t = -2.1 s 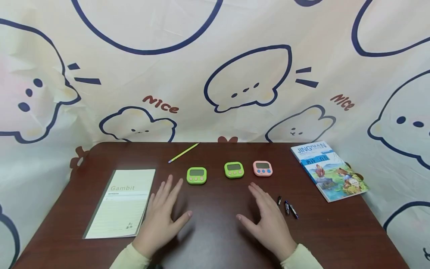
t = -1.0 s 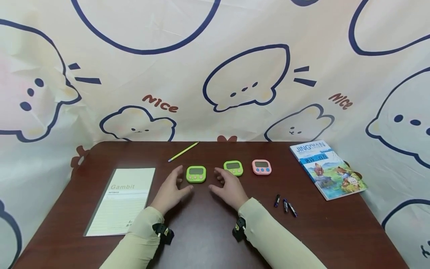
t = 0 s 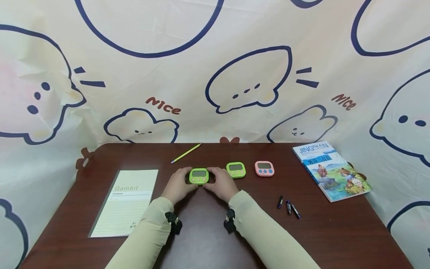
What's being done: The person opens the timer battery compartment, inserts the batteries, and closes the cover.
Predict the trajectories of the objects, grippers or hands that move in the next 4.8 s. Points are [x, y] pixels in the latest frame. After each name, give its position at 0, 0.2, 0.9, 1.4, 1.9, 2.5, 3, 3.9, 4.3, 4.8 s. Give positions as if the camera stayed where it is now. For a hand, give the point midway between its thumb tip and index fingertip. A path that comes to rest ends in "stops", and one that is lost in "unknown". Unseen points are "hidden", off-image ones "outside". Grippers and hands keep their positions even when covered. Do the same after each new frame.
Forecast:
green digital timer: [199, 176] [199, 177] [207, 183] [219, 191] [224, 195] [227, 199] [228, 201] [223, 201] [219, 210] [219, 208]
left hand: [190, 177] [190, 177] [198, 185] [210, 192] [214, 197] [217, 199] [213, 201] [211, 205] stops
right hand: [200, 177] [200, 178] [209, 184] [221, 193] [227, 196] [228, 199] [230, 198] [227, 197] [220, 205] [219, 200]

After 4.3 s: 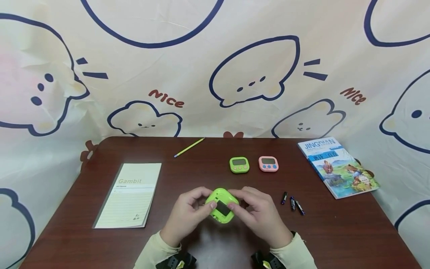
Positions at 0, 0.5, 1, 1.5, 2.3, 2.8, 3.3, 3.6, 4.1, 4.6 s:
green digital timer: [222, 205] [221, 203] [220, 202] [221, 198] [220, 193] stops
green battery cover: [229, 196] [229, 192] [229, 191] [232, 183] [245, 200] [245, 210] stops
left hand: [213, 202] [213, 199] [213, 197] [213, 197] [209, 193] [208, 192] [209, 193] [208, 193] [209, 195] [210, 197]
right hand: [223, 200] [222, 195] [222, 193] [229, 190] [247, 199] [243, 210] [242, 211] [257, 205] [291, 202] [297, 204]

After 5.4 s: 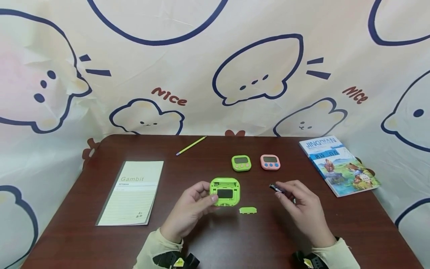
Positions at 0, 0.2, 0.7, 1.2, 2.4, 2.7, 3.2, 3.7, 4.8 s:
green digital timer: [225, 192] [225, 192] [225, 193] [226, 193] [233, 198] [232, 197] [230, 194] [231, 194] [234, 198]
green battery cover: [248, 210] [248, 210] [248, 210] [248, 210] [248, 210] [248, 210] [248, 210] [246, 210] [244, 184]
black AAA battery: [276, 189] [269, 190] [243, 188] [232, 186] [232, 191] [231, 189] [230, 186] [231, 186] [235, 190]
left hand: [214, 195] [214, 195] [214, 195] [216, 197] [222, 201] [222, 199] [220, 197] [220, 197] [222, 200]
right hand: [272, 189] [263, 191] [241, 190] [232, 187] [237, 189] [237, 187] [245, 189] [243, 207] [245, 186]

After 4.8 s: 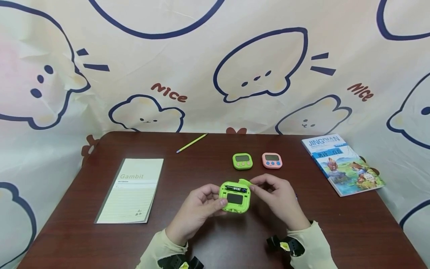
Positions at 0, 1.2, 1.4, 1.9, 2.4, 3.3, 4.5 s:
green digital timer: [234, 197] [240, 205] [236, 197] [234, 195] [234, 195] [234, 201] [230, 199]
green battery cover: [245, 183] [242, 193] [238, 186] [235, 184] [235, 184] [237, 191] hidden
right hand: [246, 185] [239, 194] [233, 197] [231, 196] [231, 197] [230, 200] [232, 200]

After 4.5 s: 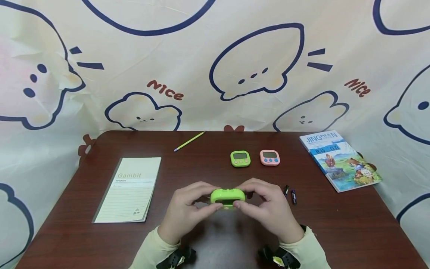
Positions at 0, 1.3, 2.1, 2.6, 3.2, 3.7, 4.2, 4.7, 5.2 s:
green digital timer: [228, 197] [226, 191] [217, 179] [208, 165] [200, 160] stops
left hand: [218, 199] [216, 193] [207, 180] [198, 165] [191, 160] [192, 160] [192, 160] [190, 158] [206, 154]
right hand: [229, 198] [233, 185] [220, 181] [210, 166] [202, 161] [203, 157] [203, 158] [207, 160] [219, 157]

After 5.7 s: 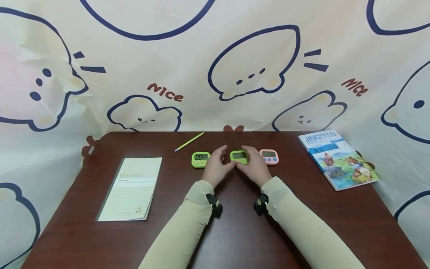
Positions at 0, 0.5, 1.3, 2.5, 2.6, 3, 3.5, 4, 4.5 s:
green digital timer: [239, 157] [239, 158] [236, 161] [232, 186] [233, 186] [234, 186] [235, 187] [236, 191] [233, 189]
left hand: [226, 153] [231, 157] [227, 161] [220, 185] [220, 185] [222, 186] [222, 189] [221, 191] [218, 188]
right hand: [234, 154] [237, 157] [235, 161] [233, 185] [233, 186] [234, 186] stops

